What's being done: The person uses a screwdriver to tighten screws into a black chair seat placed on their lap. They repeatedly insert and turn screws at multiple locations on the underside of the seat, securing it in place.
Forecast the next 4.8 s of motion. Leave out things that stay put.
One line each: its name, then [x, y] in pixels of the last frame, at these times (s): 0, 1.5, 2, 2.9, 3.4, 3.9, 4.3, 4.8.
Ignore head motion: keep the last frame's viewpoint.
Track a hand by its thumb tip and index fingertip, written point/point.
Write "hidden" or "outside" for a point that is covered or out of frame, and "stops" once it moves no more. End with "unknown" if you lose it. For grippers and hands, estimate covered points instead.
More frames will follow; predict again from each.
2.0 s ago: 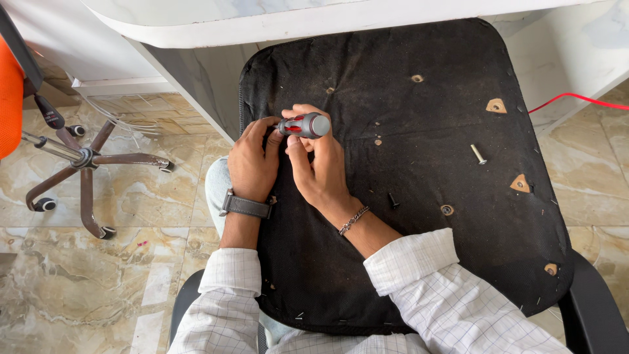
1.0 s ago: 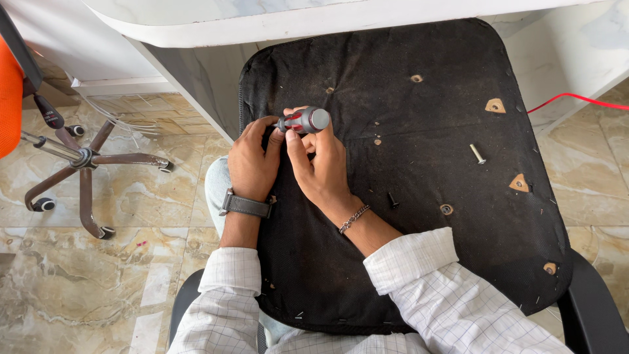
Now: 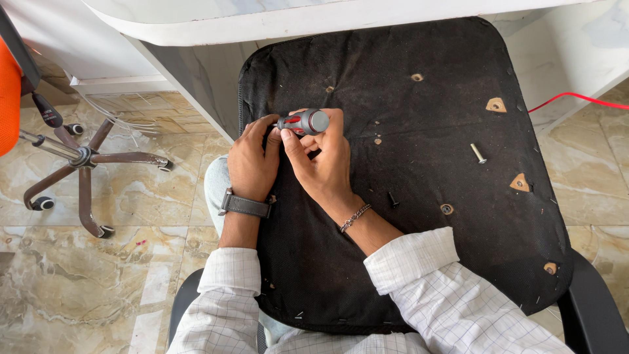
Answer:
right hand: [285, 131]/[304, 117] [284, 134]/[295, 108] [291, 133]/[297, 114] [280, 135]/[289, 109] [292, 134]/[300, 115] [289, 133]/[302, 109] [286, 135]/[295, 126] [284, 134]/[309, 105]

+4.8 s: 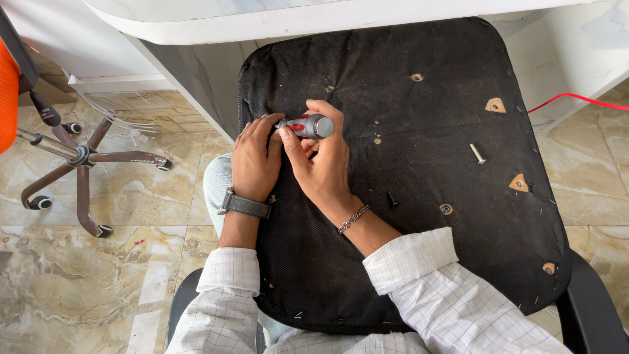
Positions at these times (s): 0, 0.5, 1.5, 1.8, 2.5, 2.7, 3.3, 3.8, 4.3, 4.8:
right hand: [284, 132]/[309, 104] [290, 137]/[303, 110] [292, 134]/[302, 109] [291, 136]/[302, 106] [287, 135]/[298, 116] [294, 134]/[296, 112] [294, 134]/[303, 102] [290, 131]/[314, 113] [292, 132]/[313, 97] [278, 135]/[283, 118]

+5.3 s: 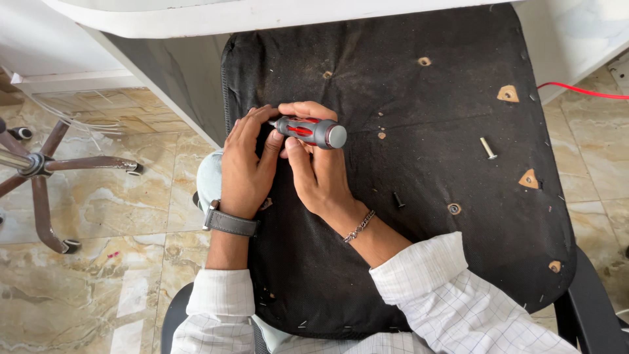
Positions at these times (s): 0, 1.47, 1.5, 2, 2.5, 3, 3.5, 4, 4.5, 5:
right hand: [289, 137]/[294, 106] [282, 142]/[297, 122] [284, 141]/[299, 121] [288, 141]/[296, 118] [289, 140]/[301, 118] stops

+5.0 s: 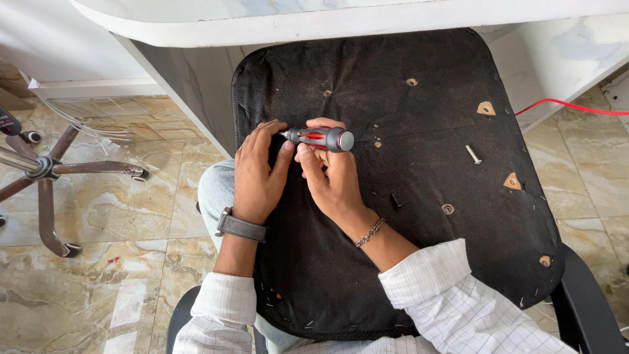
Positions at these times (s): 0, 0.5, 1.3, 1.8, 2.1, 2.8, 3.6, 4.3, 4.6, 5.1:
left hand: [290, 142]/[283, 125] [287, 140]/[282, 125] [290, 142]/[282, 126] [291, 143]/[282, 125] [294, 145]/[283, 127] [291, 143]/[282, 127] [291, 143]/[283, 125] [280, 139]/[283, 128] [278, 137]/[282, 127] [286, 140]/[281, 126]

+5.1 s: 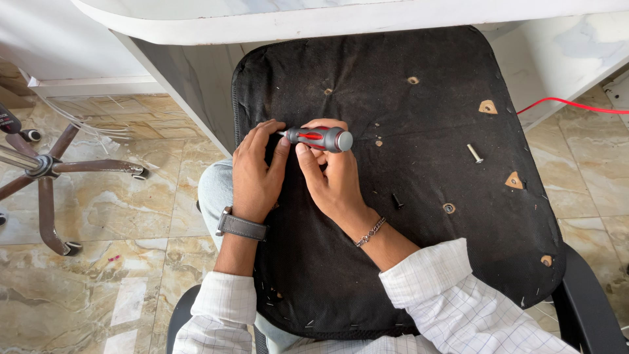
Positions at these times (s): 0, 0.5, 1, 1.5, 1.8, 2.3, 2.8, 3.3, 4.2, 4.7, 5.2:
grey and red screwdriver: [318, 138] [316, 141] [310, 147] [314, 147] [314, 145] [319, 145] [314, 143] [317, 151] [321, 138] stops
left hand: [286, 138]/[282, 125] [286, 140]/[281, 125] [285, 139]/[279, 123] [287, 140]/[284, 126] [285, 141]/[283, 124] [288, 142]/[284, 127] [285, 141]/[283, 126] [284, 145]/[280, 122] [273, 141]/[264, 123] stops
right hand: [300, 147]/[305, 128] [294, 147]/[306, 128] [293, 154]/[299, 128] [293, 151]/[307, 132] [294, 150]/[308, 134] [294, 145]/[315, 144] [299, 148]/[311, 135] [290, 152]/[315, 134] [303, 146]/[316, 124] stops

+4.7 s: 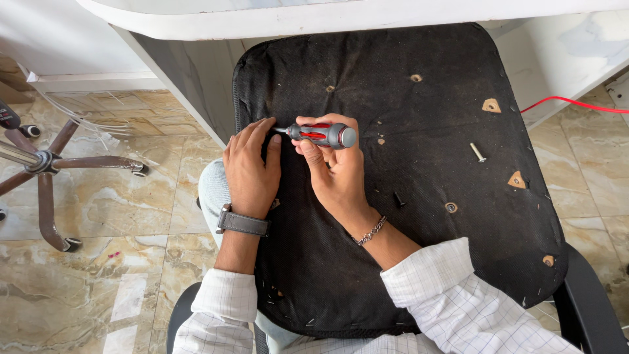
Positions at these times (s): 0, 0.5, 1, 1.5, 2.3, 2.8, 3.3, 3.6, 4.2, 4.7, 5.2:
right hand: [303, 142]/[316, 120] [300, 144]/[315, 120] [300, 145]/[312, 117] [291, 148]/[308, 124] [298, 146]/[310, 126] stops

